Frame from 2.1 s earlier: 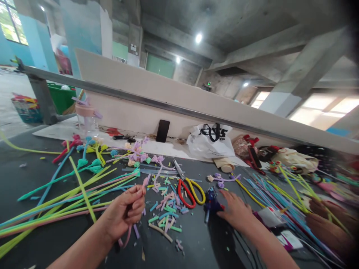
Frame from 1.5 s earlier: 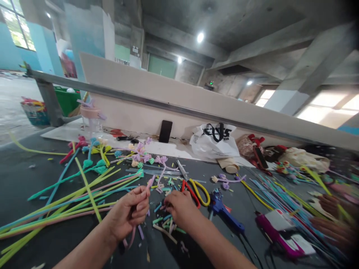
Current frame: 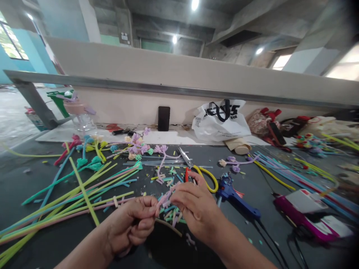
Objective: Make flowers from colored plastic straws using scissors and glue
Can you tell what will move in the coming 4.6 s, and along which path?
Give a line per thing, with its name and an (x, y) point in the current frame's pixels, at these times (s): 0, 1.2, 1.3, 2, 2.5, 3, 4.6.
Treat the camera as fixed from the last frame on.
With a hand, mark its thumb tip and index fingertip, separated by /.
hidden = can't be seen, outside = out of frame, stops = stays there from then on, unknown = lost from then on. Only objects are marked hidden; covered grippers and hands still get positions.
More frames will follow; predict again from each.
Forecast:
pink fuzzy straw stem: (150, 214) (151, 220) (151, 221) (151, 221) (149, 204) (165, 188) (198, 203)
left hand: (155, 211)/(155, 213) (158, 221)/(157, 223) (158, 220)/(157, 223) (160, 222)/(158, 225) (160, 196)/(157, 204) (173, 183)/(176, 191) (198, 243)/(199, 249)
right hand: (181, 200)/(171, 203) (180, 205)/(170, 211) (181, 206)/(170, 213) (180, 205)/(169, 212) (180, 186)/(176, 187) (184, 177)/(175, 178) (195, 175)/(194, 177)

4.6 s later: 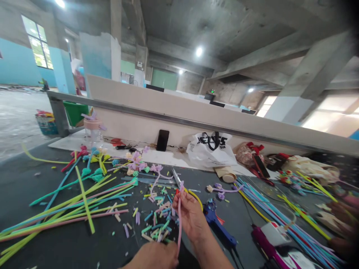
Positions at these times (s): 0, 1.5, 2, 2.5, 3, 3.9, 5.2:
pink fuzzy straw stem: (180, 220) (165, 240) (167, 239) (168, 232) (165, 228) (148, 215) (127, 217)
left hand: (176, 259)/(177, 266) (154, 202)/(156, 207) (155, 202)/(155, 209) (155, 200)/(156, 207) (160, 206)/(162, 219) (153, 198)/(150, 204) (141, 197)/(137, 206)
right hand: (180, 195)/(180, 197) (156, 206)/(156, 210) (156, 206)/(156, 210) (164, 201)/(158, 204) (160, 204)/(157, 212) (151, 231)/(147, 237) (175, 193)/(175, 201)

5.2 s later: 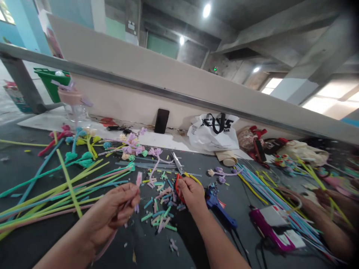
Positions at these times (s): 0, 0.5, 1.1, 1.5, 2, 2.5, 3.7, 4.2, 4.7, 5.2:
pink fuzzy straw stem: (123, 213) (120, 205) (114, 210) (114, 214) (134, 206) (141, 205) (104, 228) (104, 222) stops
short lilac straw piece: hidden hidden hidden hidden (157, 195) (160, 197) (150, 198) stops
left hand: (141, 189)/(136, 199) (132, 182)/(127, 189) (131, 182)/(125, 189) (133, 184)/(128, 191) (145, 194)/(139, 204) (151, 197)/(145, 206) (139, 204)/(141, 211) stops
right hand: (179, 181)/(179, 189) (144, 234)/(143, 234) (152, 186)/(149, 185) (143, 205)/(141, 204) (160, 194)/(158, 194) (164, 192)/(165, 193) (157, 195)/(156, 198) (157, 195)/(157, 199) (157, 197)/(156, 199) (157, 195)/(157, 197)

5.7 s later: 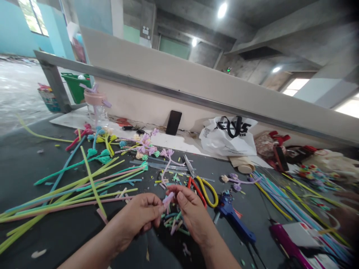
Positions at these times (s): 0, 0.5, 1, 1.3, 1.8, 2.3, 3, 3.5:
short lilac straw piece: (169, 198) (168, 205) (167, 208) (167, 207) (166, 207) (165, 204) (167, 200) (172, 196)
left hand: (169, 204)/(161, 213) (170, 208)/(163, 213) (170, 208)/(162, 216) (169, 206)/(161, 214) (168, 205)/(163, 206) (165, 203)/(163, 204) (164, 202)/(161, 202) (160, 204)/(161, 212)
right hand: (177, 194)/(170, 189) (172, 196)/(169, 199) (172, 196)/(170, 203) (171, 198)/(169, 205) (170, 198)/(168, 205) (168, 206)/(166, 204) (172, 200)/(168, 198) (180, 190)/(178, 193)

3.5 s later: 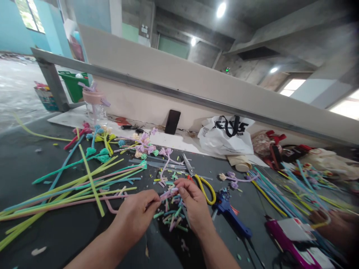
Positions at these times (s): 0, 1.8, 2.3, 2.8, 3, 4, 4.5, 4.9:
pink fuzzy straw stem: (137, 207) (132, 202) (132, 202) (129, 202) (128, 202) (143, 196) (144, 194) (143, 197)
left hand: (159, 201)/(160, 209) (154, 204)/(165, 202) (155, 204)/(164, 203) (153, 201)/(162, 201) (152, 200)/(160, 201) (162, 194)/(169, 196) (156, 196)/(166, 195) (157, 199)/(167, 197)

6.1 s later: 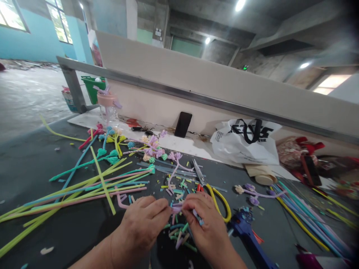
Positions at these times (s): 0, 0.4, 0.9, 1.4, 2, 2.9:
pink fuzzy straw stem: (143, 208) (144, 209) (143, 210) (143, 209) (145, 209) (155, 219)
short lilac straw piece: (177, 208) (177, 209) (176, 210) (175, 211) (178, 208) (171, 199)
left hand: (166, 216)/(173, 213) (165, 217)/(173, 213) (165, 217)/(173, 214) (164, 216)/(172, 215) (164, 214)/(173, 211) (174, 208)/(165, 216)
right hand: (186, 209)/(185, 213) (185, 209)/(183, 213) (186, 209)/(181, 213) (185, 209)/(181, 214) (191, 207)/(184, 202) (195, 193)/(191, 189)

